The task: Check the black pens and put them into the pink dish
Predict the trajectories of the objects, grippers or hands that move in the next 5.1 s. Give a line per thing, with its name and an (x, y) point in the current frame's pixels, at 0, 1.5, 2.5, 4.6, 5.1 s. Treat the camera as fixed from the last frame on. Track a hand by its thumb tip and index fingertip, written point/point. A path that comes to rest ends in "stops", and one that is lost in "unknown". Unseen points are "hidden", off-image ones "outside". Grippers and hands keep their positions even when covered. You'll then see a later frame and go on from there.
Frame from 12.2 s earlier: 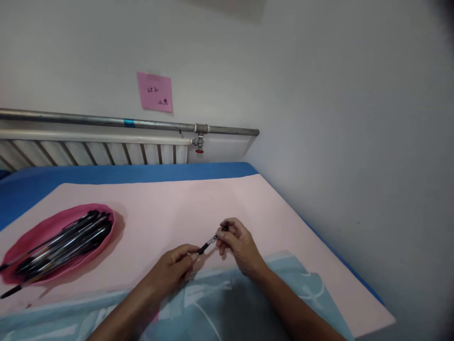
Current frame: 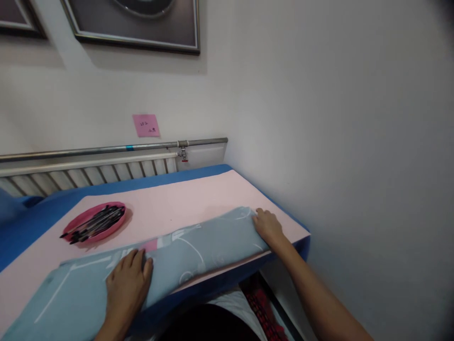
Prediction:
light blue patterned folded cloth: (167, 262) (163, 265) (139, 197) stops
left hand: (149, 260)/(144, 250) (66, 280)/(41, 290) (173, 194)/(175, 195) unknown
right hand: (256, 216)/(256, 214) (228, 226)/(228, 219) (178, 195)/(175, 195) unknown

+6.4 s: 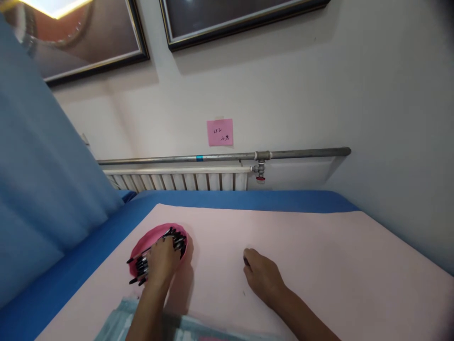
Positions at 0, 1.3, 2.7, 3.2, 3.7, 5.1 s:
right hand: (251, 264)/(249, 267) (249, 265)/(248, 267) (295, 230)/(279, 233) (303, 228)/(284, 239) (295, 228)/(282, 241) (241, 248)/(238, 255)

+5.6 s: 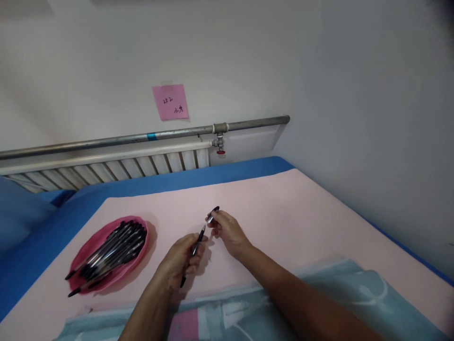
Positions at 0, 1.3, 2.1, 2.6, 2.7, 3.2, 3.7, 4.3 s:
black pen: (193, 255) (191, 254) (192, 254) (191, 254) (191, 254) (186, 254) (187, 258) (175, 257)
black and clear pen cap: (213, 214) (218, 224) (219, 222) (219, 223) (221, 221) (226, 217) (231, 211) (215, 221)
thin pen ink refill: hidden hidden hidden hidden hidden (201, 229) (206, 229) (199, 258)
left hand: (200, 233)/(206, 239) (200, 234)/(200, 241) (202, 234)/(200, 243) (202, 235)/(200, 243) (202, 235)/(202, 242) (198, 236)/(199, 242) (201, 239)/(200, 245) (189, 237)/(186, 242)
right hand: (212, 212)/(210, 218) (203, 224)/(201, 227) (202, 225)/(204, 227) (203, 226)/(202, 225) (205, 221)/(203, 222) (213, 216)/(214, 219) (217, 213)/(222, 213) (207, 231)/(210, 230)

